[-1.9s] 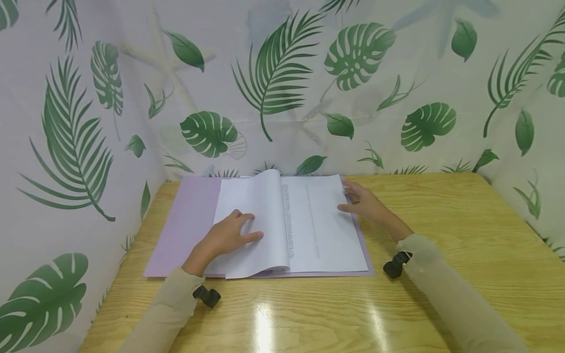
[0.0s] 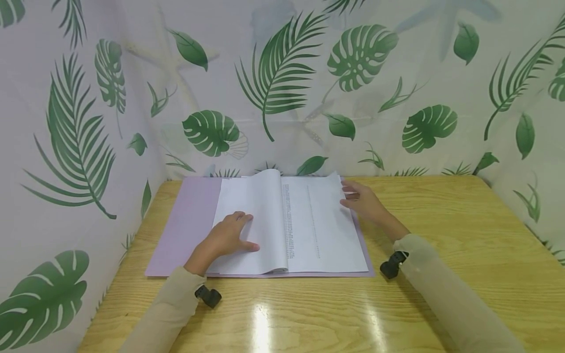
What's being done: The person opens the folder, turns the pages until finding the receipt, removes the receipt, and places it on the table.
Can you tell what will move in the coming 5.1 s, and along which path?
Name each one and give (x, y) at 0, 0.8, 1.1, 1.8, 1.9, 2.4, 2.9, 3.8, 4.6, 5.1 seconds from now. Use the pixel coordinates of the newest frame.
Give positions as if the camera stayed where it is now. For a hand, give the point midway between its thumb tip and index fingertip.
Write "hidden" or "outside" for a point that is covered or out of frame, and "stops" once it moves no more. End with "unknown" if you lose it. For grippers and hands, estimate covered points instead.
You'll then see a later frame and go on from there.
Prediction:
white printed page: (320, 222) (319, 220) (319, 220) (319, 220) (319, 220) (319, 219) (317, 219) (311, 219) (303, 215) (298, 212)
right hand: (345, 190) (346, 190) (347, 191) (348, 189) (348, 191) (349, 194) (343, 197) (329, 204) (317, 208) (313, 208)

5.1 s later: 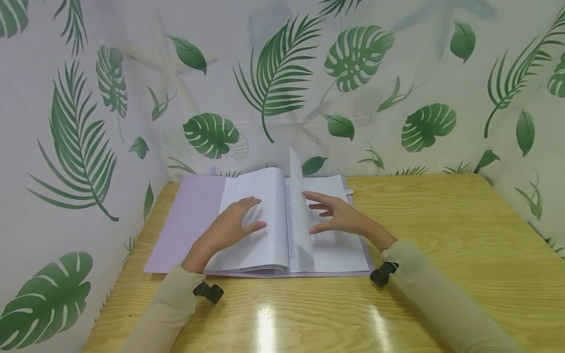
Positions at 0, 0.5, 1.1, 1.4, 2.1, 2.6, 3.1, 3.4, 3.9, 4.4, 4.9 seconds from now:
white printed page: (298, 213) (292, 211) (287, 209) (284, 212) (271, 216) (265, 218) (260, 220) (257, 221) (254, 221) stops
left hand: (273, 209) (283, 195) (296, 206) (294, 212) (292, 216) (292, 218) (286, 220) (282, 220) (276, 220) (270, 221) (267, 222)
right hand: (313, 209) (310, 209) (307, 209) (307, 209) (306, 209) (308, 207) (317, 204) (323, 201) (333, 198) (338, 198) (344, 199)

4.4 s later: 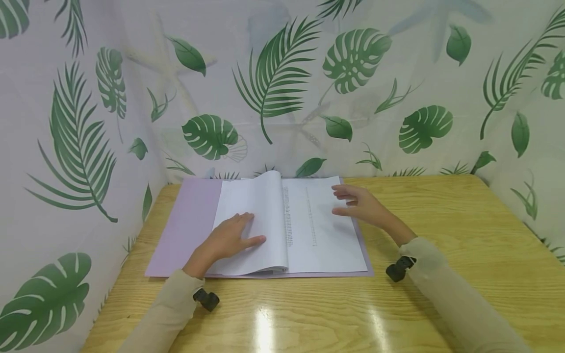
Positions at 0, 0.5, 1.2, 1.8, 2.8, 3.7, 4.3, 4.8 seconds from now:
white printed page: (320, 224) (320, 224) (319, 223) (318, 222) (314, 218) (289, 209) (278, 211) (265, 217)
right hand: (337, 198) (342, 200) (345, 203) (344, 201) (336, 202) (308, 211) (304, 213) (308, 208)

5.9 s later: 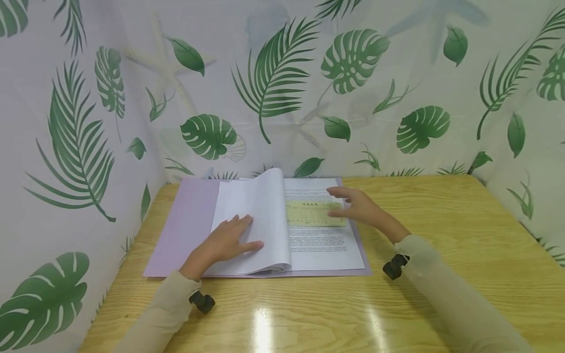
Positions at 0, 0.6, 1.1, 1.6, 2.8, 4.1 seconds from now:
yellow paper receipt: (313, 214) (313, 214) (312, 213) (312, 213) (356, 187) (398, 206)
left hand: (267, 225) (256, 227) (252, 229) unknown
right hand: (333, 200) (338, 201) (339, 204) (338, 206) (383, 178) (421, 194)

